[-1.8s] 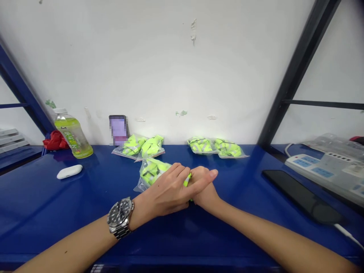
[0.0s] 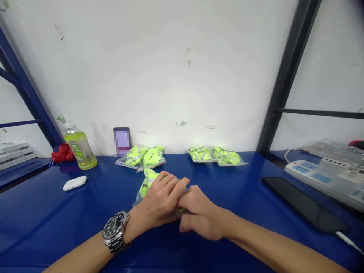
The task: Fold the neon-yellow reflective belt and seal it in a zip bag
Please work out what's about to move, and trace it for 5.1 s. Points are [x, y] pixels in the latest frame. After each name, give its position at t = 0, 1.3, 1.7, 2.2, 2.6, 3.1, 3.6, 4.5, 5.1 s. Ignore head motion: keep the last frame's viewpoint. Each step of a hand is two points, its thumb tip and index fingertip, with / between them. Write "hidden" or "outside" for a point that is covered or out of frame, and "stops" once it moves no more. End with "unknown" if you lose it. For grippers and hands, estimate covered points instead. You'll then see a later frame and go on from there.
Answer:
neon-yellow reflective belt: [152, 185] hidden [182, 190] [180, 193] [177, 192] [173, 189] [173, 183] [175, 174] [173, 173]
clear zip bag: [156, 191] [182, 187] [185, 190] [181, 192] [180, 201] [176, 188] [180, 208] [175, 172] [173, 168]
left hand: [184, 198]/[191, 184] [189, 192]/[187, 157] [190, 200]/[182, 155] [185, 198]/[187, 162] [183, 196]/[196, 166] [178, 198]/[175, 156] [182, 202]/[199, 170] [158, 163]/[162, 164] [158, 156]/[154, 156]
right hand: [178, 221]/[191, 219] [177, 175]/[179, 180] [182, 183]/[189, 184] [179, 179]/[189, 175] [174, 178]/[179, 182] [169, 188]/[176, 186] [168, 187]/[172, 192] [189, 158]/[187, 150] [188, 163]/[189, 159]

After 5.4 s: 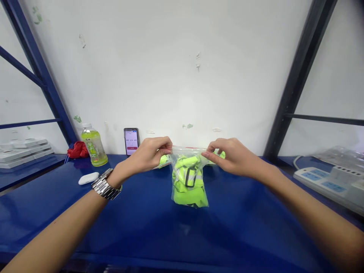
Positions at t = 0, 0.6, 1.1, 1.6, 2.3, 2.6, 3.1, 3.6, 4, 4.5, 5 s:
left hand: [167, 150]/[169, 153] [175, 152]/[174, 155] [177, 155]/[175, 155] [175, 155]/[173, 157] [173, 157]/[177, 162] [179, 155]/[182, 155] [175, 162]/[182, 163] [183, 157]/[188, 159] [177, 162]/[189, 161] [177, 161]/[187, 161] [170, 160]/[174, 163]
right hand: [205, 154]/[209, 158] [207, 154]/[207, 157] [208, 154]/[210, 157] [210, 156]/[209, 161] [205, 158]/[204, 163] [207, 157]/[204, 162] [206, 157]/[202, 161] [205, 156]/[201, 160] [204, 161]/[199, 162] [198, 160]/[194, 162] [205, 161]/[200, 163]

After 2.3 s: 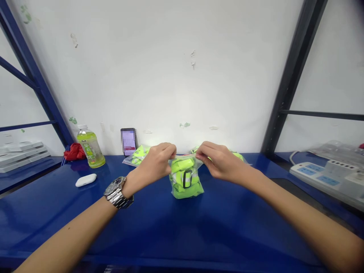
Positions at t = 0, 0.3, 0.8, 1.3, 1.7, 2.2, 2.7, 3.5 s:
left hand: [169, 157]/[173, 161] [176, 155]/[179, 154] [172, 161]/[179, 162] [179, 156]/[185, 158] [174, 162]/[185, 160] [173, 160]/[184, 160] [166, 159]/[171, 162] [168, 163]/[164, 157]
right hand: [201, 156]/[200, 161] [204, 156]/[201, 160] [202, 156]/[198, 160] [202, 155]/[197, 159] [200, 159]/[196, 161] [194, 158]/[191, 160] [202, 159]/[196, 162] [200, 158]/[196, 161]

